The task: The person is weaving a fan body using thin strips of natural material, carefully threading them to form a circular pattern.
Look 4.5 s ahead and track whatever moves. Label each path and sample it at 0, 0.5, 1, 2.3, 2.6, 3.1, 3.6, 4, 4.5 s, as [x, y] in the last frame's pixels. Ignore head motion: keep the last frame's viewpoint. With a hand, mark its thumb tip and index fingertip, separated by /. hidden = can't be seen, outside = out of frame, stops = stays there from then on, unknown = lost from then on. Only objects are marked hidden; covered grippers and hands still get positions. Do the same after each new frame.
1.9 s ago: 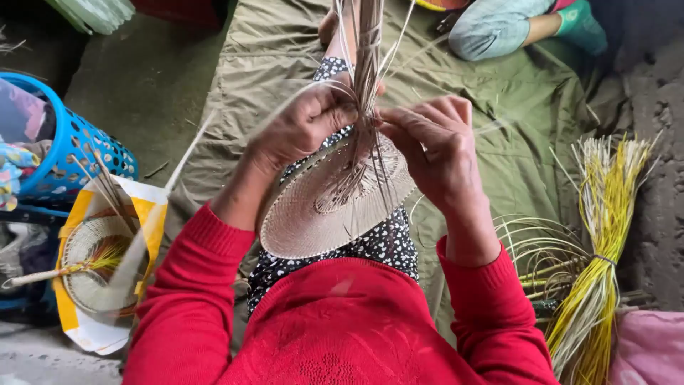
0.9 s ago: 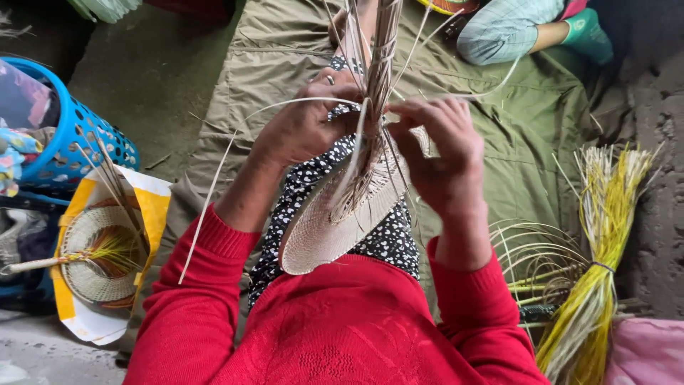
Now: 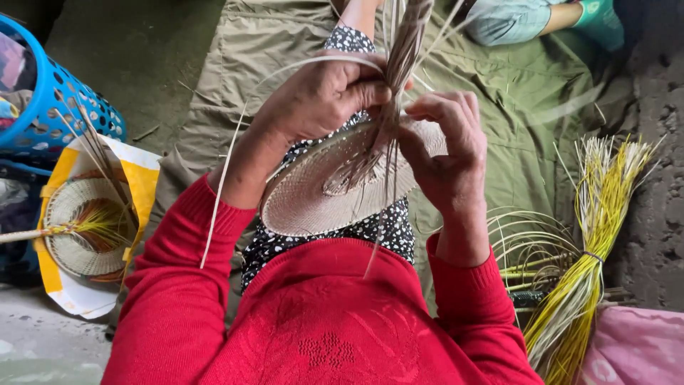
beige woven straw fan with unfinished handle: [353, 176] [354, 175] [357, 167] [365, 172] [366, 177] [370, 175] [370, 170] [378, 171] [385, 189]
left hand: [388, 94]/[404, 87] [396, 94]/[411, 85] [394, 86]/[391, 89] [397, 90]/[409, 89] [398, 115]/[395, 115] [397, 95]/[392, 112] [405, 80]/[375, 112] [411, 99]/[397, 104] [392, 111]/[383, 95]
right hand: [392, 131]/[411, 111] [399, 115]/[410, 105] [404, 69]/[408, 61] [393, 106]/[399, 93] [399, 72]/[397, 76] [399, 84]/[416, 67] [394, 126]/[396, 113] [413, 58]/[413, 58] [519, 148]/[529, 107]

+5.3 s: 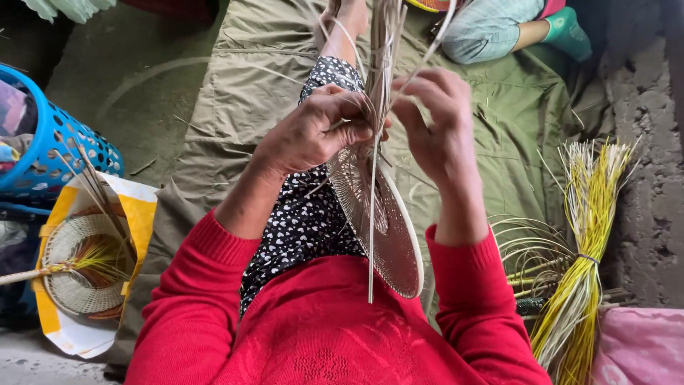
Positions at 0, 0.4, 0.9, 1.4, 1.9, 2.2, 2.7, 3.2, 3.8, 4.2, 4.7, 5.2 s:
beige woven straw fan with unfinished handle: [374, 203] [371, 201] [373, 201] [376, 202] [374, 200] [374, 201] [373, 203] [373, 204] [372, 203] [372, 204] [378, 200] [363, 195]
left hand: [373, 135]/[383, 128] [380, 136]/[381, 131] [371, 122]/[381, 130] [377, 137]/[374, 140] [375, 132]/[374, 131] [371, 132]/[368, 139] [367, 137]/[371, 135] [368, 139]/[380, 130] [366, 128]/[373, 136] [367, 134]/[371, 136] [372, 124]/[372, 130] [359, 104]/[356, 89]
right hand: [390, 102]/[392, 91] [364, 137]/[384, 108] [379, 145]/[372, 141] [371, 116]/[371, 109] [385, 113]/[386, 105] [375, 98]/[383, 106] [384, 108]/[390, 94] [397, 98]/[393, 108] [406, 98]/[394, 106] [369, 119]/[384, 111] [366, 150]/[370, 143] [349, 194]/[348, 171]

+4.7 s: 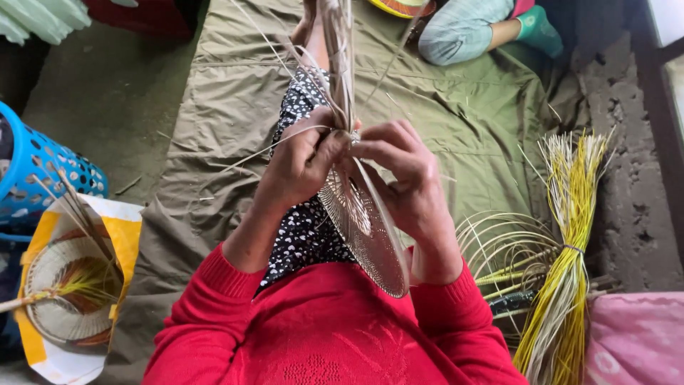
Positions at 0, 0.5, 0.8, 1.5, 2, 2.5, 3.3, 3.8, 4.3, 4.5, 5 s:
beige woven straw fan with unfinished handle: [357, 207] [343, 203] [314, 190] [324, 210] [318, 210] [320, 212] [313, 208] [329, 207] [336, 208] stops
left hand: [347, 134]/[349, 140] [335, 116]/[333, 102] [319, 106]/[333, 92] [336, 145]/[349, 140] [334, 142]/[343, 142] [344, 145]/[337, 150] [334, 130]/[328, 143] [345, 135]/[338, 151] [352, 138]/[358, 140] [346, 131]/[345, 143] [346, 129]/[338, 141]
right hand: [342, 160]/[345, 153] [329, 203]/[327, 181] [338, 274]/[328, 214] [357, 118]/[363, 122] [347, 158]/[354, 145] [336, 123]/[331, 122] [310, 183]/[305, 186] [358, 158]/[360, 145] [354, 124]/[352, 121] [365, 112]/[366, 103] [353, 140]/[353, 135]

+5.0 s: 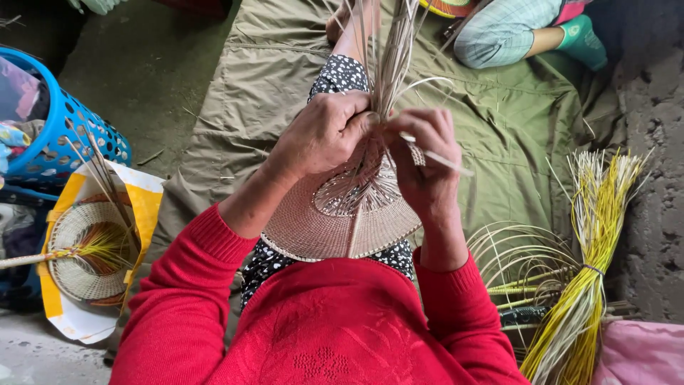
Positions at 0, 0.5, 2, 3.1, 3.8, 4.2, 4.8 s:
left hand: [375, 116]/[365, 129] [369, 120]/[372, 127] [378, 118]/[382, 124] [377, 121]/[384, 123] [382, 115]/[375, 126] [374, 114]/[376, 124] [382, 111]/[364, 133]
right hand: [383, 128]/[384, 123] [376, 118]/[382, 113] [394, 100]/[400, 104] [391, 96]/[397, 87] [394, 121]/[394, 118] [389, 125]/[385, 117] [385, 145]/[380, 135]

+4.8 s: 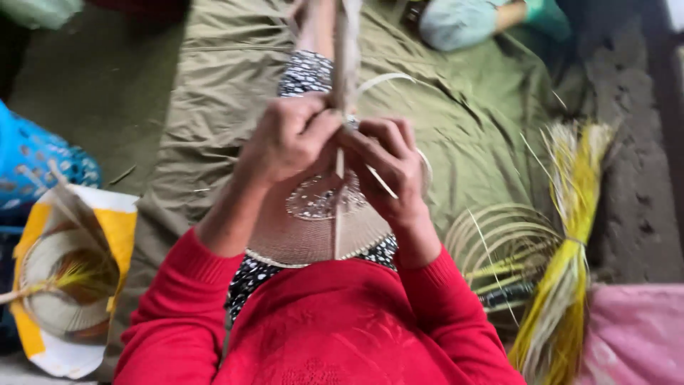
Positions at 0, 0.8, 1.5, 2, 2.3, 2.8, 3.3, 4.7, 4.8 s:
beige woven straw fan with unfinished handle: [331, 197] [328, 195] [326, 196] [331, 198] [332, 196] [343, 183] [338, 198] [346, 202] [348, 204]
left hand: [339, 113]/[325, 137] [332, 115]/[333, 127] [334, 103]/[313, 131] [339, 107]/[321, 131] [337, 117]/[318, 133] [335, 103]/[348, 90] [332, 111]/[353, 102] [341, 122]/[342, 127] [348, 127]/[351, 121]
right hand: [348, 146]/[340, 137] [369, 88]/[372, 63] [332, 147]/[332, 147] [327, 136]/[341, 135] [343, 131]/[341, 134] [416, 147]/[420, 106] [353, 244]/[361, 185] [360, 145]/[359, 138] [362, 129]/[359, 112]

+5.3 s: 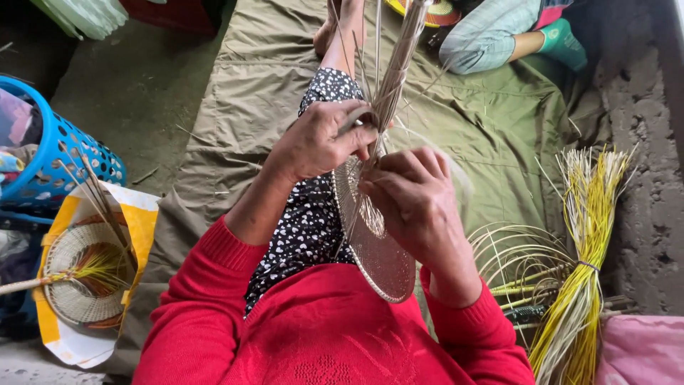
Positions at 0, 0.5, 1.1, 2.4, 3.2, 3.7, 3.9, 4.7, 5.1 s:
beige woven straw fan with unfinished handle: [370, 212] [373, 210] [372, 205] [342, 175] [360, 205] [350, 197] [344, 199] [354, 197] [362, 195]
left hand: [385, 130]/[382, 139] [382, 129]/[385, 131] [374, 126]/[377, 125] [338, 102]/[361, 78] [368, 156]/[387, 149] [367, 130]/[376, 126] [359, 126]/[367, 124] [375, 126]/[382, 133] [378, 127]/[388, 127]
right hand: [362, 181]/[364, 182] [369, 148]/[380, 152] [403, 135]/[398, 136] [475, 133]/[433, 139] [431, 46]/[422, 69] [372, 130]/[378, 103] [355, 125]/[359, 115] [372, 146]/[384, 134] [378, 137]/[392, 134]

